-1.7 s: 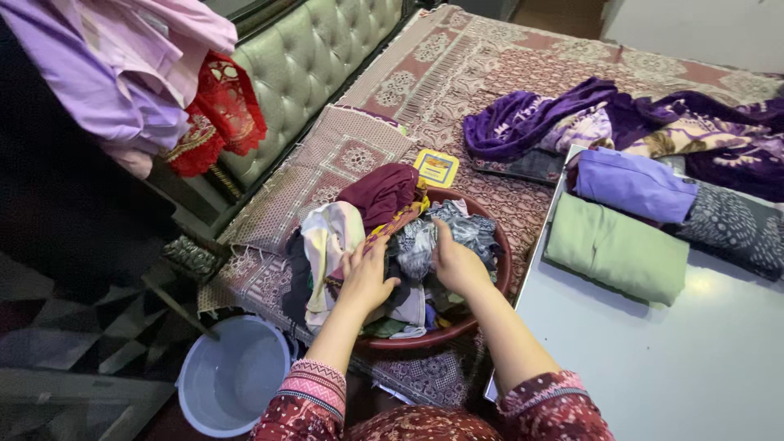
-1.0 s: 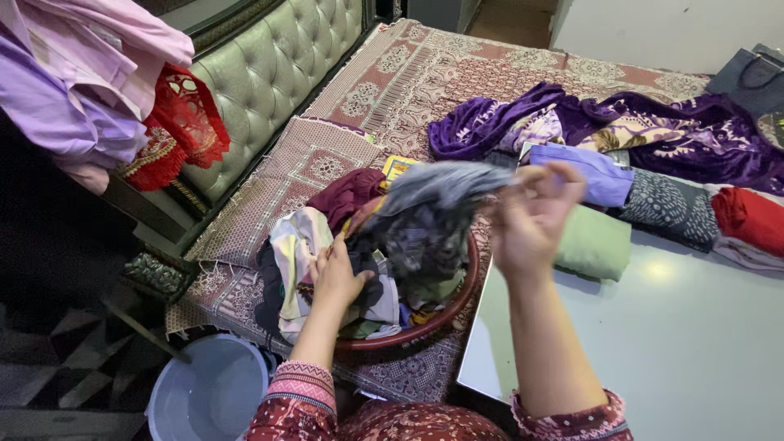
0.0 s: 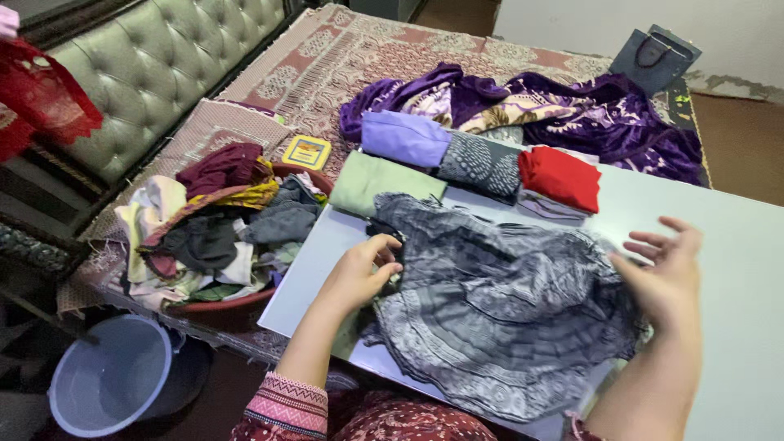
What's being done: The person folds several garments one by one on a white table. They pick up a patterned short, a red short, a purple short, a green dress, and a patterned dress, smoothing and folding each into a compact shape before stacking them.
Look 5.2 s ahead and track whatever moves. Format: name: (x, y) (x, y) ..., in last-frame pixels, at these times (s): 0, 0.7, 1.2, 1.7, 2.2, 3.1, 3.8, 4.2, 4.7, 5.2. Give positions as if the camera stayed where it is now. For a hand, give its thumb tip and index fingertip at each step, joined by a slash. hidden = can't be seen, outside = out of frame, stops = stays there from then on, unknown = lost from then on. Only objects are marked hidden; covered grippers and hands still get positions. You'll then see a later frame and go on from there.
grey and black patterned dress: (502, 300) (510, 314) (533, 311) (705, 370) (692, 360) (716, 333) (668, 336) (681, 324) (670, 312) (668, 321)
left hand: (399, 269)/(396, 248) (399, 284)/(402, 254) (437, 289)/(428, 252) (526, 359)/(533, 325) (546, 283)/(546, 264) (588, 369)/(579, 328) (492, 357)/(499, 344) (495, 303)/(497, 287) (544, 308)/(549, 306) (528, 323)/(547, 320)
right hand: (614, 254)/(661, 223) (630, 348)/(664, 285) (681, 319)/(714, 325) outside outside (749, 435)/(765, 368) outside outside outside outside

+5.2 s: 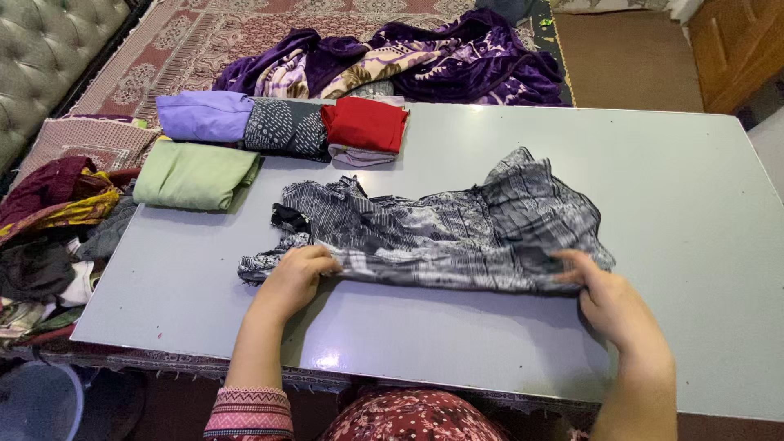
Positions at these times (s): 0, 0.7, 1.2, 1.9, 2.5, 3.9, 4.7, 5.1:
grey and black patterned dress: (441, 239) (447, 242) (440, 224) (450, 243) (440, 252) (442, 252) (447, 252) (444, 258)
left hand: (320, 270)/(338, 264) (342, 197)/(365, 173) (345, 188)/(341, 179) (308, 202)/(316, 192) (307, 249)/(312, 241) (422, 253)/(418, 223) (295, 245)/(271, 221) (276, 273)/(252, 251)
right hand: (590, 296)/(557, 256) (533, 183)/(499, 149) (567, 169)/(567, 142) (605, 215)/(587, 157) (585, 279)/(596, 244) (445, 258)/(445, 226) (533, 237)/(550, 211) (317, 254)/(314, 225)

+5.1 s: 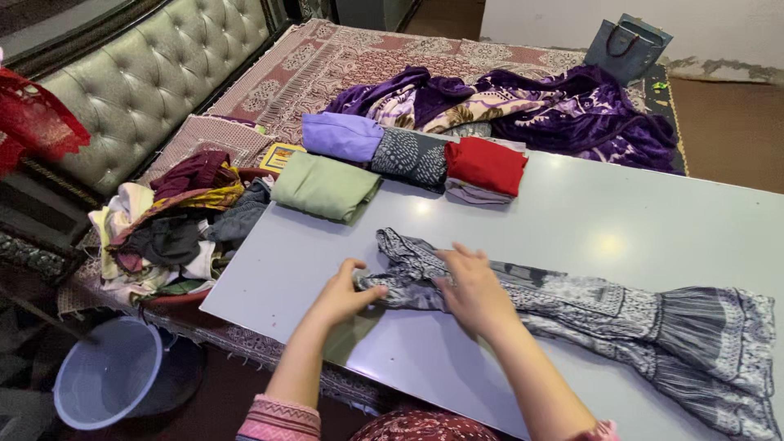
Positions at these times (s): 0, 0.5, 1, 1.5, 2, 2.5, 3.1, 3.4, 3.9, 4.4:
grey and black patterned dress: (570, 312) (562, 304) (606, 317) (618, 315) (617, 315) (618, 319) (618, 315) (619, 312) (630, 315) (601, 308)
left hand: (385, 291)/(361, 265) (389, 275)/(379, 247) (495, 308)/(483, 264) (496, 295)/(484, 257) (476, 293)/(475, 260) (468, 281)/(450, 254) (535, 275)/(508, 229) (563, 276)/(543, 244) (537, 301)/(533, 264) (513, 293)/(483, 256)
right hand: (438, 282)/(440, 253) (405, 287)/(415, 243) (500, 274)/(501, 256) (523, 285)/(551, 257) (523, 298)/(518, 255) (521, 309)/(506, 260) (533, 293)/(549, 266) (580, 284)/(589, 275) (575, 291)/(578, 259) (534, 290)/(545, 251)

